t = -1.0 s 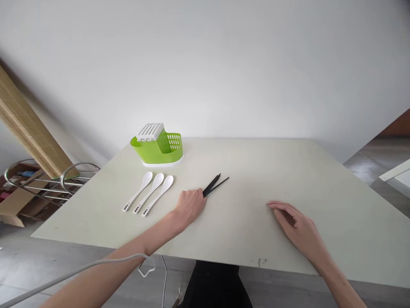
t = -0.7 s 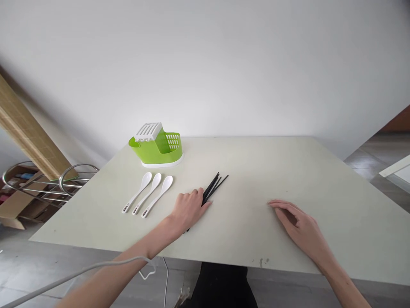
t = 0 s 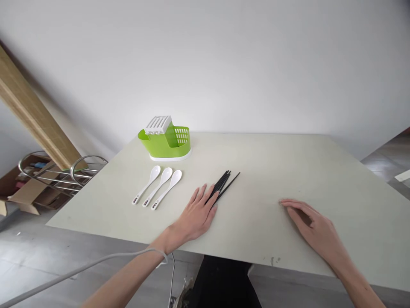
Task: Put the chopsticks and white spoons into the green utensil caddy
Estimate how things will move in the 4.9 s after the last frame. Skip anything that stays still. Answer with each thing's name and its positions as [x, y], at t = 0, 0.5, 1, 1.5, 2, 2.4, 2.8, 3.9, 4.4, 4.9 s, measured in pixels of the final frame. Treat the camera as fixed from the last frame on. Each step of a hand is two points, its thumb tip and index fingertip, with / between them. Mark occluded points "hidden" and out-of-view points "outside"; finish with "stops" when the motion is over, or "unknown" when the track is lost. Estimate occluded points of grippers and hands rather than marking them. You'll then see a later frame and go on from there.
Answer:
green utensil caddy: [166, 142] [166, 142] [166, 142] [166, 142] [166, 142] [166, 142] [166, 142] [220, 137] [249, 140] [245, 142]
pair of black chopsticks: [213, 191] [213, 189] [212, 191] [209, 193] [212, 188] [209, 183] [203, 197] stops
pair of black chopsticks: [215, 192] [215, 190] [214, 193] [214, 191] [214, 188] [211, 183] [206, 198] stops
pair of black chopsticks: [220, 195] [220, 196] [221, 198] [223, 199] [218, 187] [213, 183] [208, 199] stops
left hand: [216, 209]/[220, 192] [216, 209]/[220, 190] [220, 219]/[224, 196] [230, 222]/[230, 197] [224, 205]/[230, 189] [214, 202]/[220, 186] [187, 158]/[182, 137] [223, 125]/[220, 118] [253, 124]/[250, 113] [172, 191]/[155, 170]

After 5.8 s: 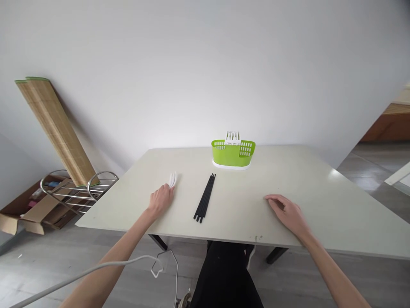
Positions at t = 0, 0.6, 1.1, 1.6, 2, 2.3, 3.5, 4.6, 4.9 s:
bunch of three white spoons: [172, 182] [244, 189] [250, 191] [248, 192] [248, 196] [244, 194] stops
left hand: [173, 187]/[170, 192] [244, 196]/[238, 197] [248, 199]/[242, 197] [243, 196]/[238, 198] [235, 193]/[232, 192] [233, 195]/[230, 195] [182, 187]/[181, 202] [199, 197]/[195, 202] [200, 196]/[196, 201]
right hand: [270, 200]/[265, 200] [271, 198]/[265, 197] [271, 197]/[265, 197] [271, 197]/[265, 197] [272, 197]/[266, 197] [272, 197]/[266, 197] [265, 175]/[265, 165] [242, 176]/[243, 162] [263, 196]/[266, 181]

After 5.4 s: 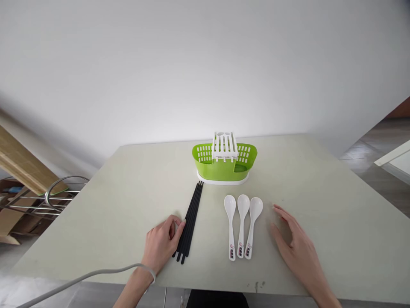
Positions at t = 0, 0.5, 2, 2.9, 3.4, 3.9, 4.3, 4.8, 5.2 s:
pair of black chopsticks: [188, 219] [186, 220] [178, 217] [169, 223] [182, 222] [205, 252] [201, 255] [182, 240] [188, 227]
left hand: [183, 222]/[178, 230] [184, 222]/[178, 230] [168, 226]/[167, 235] [166, 229]/[166, 231] [179, 236]/[181, 232] [200, 272]/[203, 262] [208, 228]/[217, 234] [172, 200]/[179, 198] [172, 196]/[179, 197]
right hand: [273, 224]/[273, 209] [274, 225]/[273, 212] [274, 225]/[271, 212] [273, 224]/[271, 212] [247, 237]/[239, 228] [203, 233]/[197, 247] [192, 260]/[194, 284] [193, 282]/outside [206, 266]/[213, 297]

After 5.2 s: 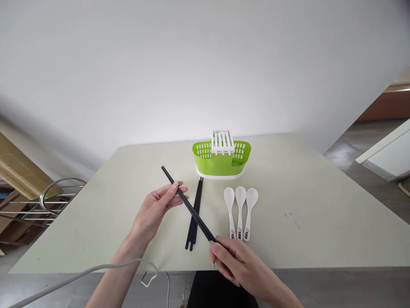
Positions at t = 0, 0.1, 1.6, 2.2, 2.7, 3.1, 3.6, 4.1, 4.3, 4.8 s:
pair of black chopsticks: [193, 211] [193, 213] [197, 140] stops
pair of black chopsticks: [193, 215] [193, 215] [193, 215] [193, 215] [188, 213] [173, 196] [166, 175] [154, 142] [157, 143] [170, 162]
left hand: [179, 184]/[183, 187] [179, 190]/[184, 195] [200, 134]/[197, 138] [196, 183]/[191, 186] [189, 202]/[186, 205] [163, 202]/[166, 206] [166, 175]/[167, 177] [162, 146]/[159, 148] [162, 145]/[158, 144] [175, 165]/[170, 164]
right hand: [210, 241]/[217, 268] [214, 239]/[223, 264] [274, 209]/[269, 213] [274, 210]/[269, 213] stops

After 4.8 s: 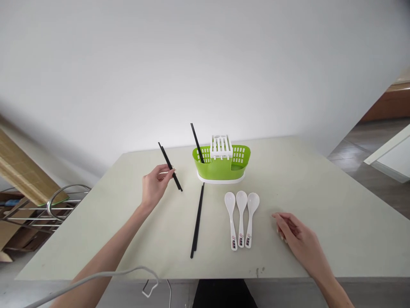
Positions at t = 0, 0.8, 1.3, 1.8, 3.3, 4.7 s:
pair of black chopsticks: [170, 168] [165, 138] [191, 140] [195, 143] stops
pair of black chopsticks: [198, 220] [198, 220] [198, 220] [198, 220] [188, 207] [196, 221]
left hand: [176, 171]/[171, 169] [174, 140]/[169, 142] [196, 145]/[189, 144] [201, 149]/[193, 148] [177, 215]/[181, 219] [195, 217]/[195, 217]
right hand: [277, 218]/[273, 219] [277, 217]/[272, 218] [278, 216]/[272, 218] [278, 215]/[272, 218] [279, 217]/[274, 218] [221, 247]/[214, 237]

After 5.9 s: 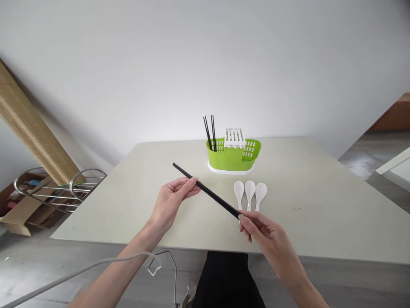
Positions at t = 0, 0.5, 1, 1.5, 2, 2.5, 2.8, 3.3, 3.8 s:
pair of black chopsticks: [209, 192] [216, 186] [218, 186] [223, 185] [221, 188] [221, 186] [208, 189] [218, 190] [210, 195]
left hand: [200, 179]/[199, 185] [206, 173]/[205, 179] [206, 173]/[207, 178] [210, 172]/[209, 180] [207, 175]/[206, 183] [208, 175]/[207, 183] [196, 178]/[196, 186] [205, 181]/[203, 189] [196, 184]/[195, 193]
right hand: [243, 217]/[236, 217] [250, 212]/[246, 219] [254, 211]/[248, 219] [265, 214]/[258, 220] [265, 218]/[257, 223] [261, 214]/[254, 220] [248, 213]/[243, 220] [259, 211]/[254, 218] [246, 212]/[242, 220]

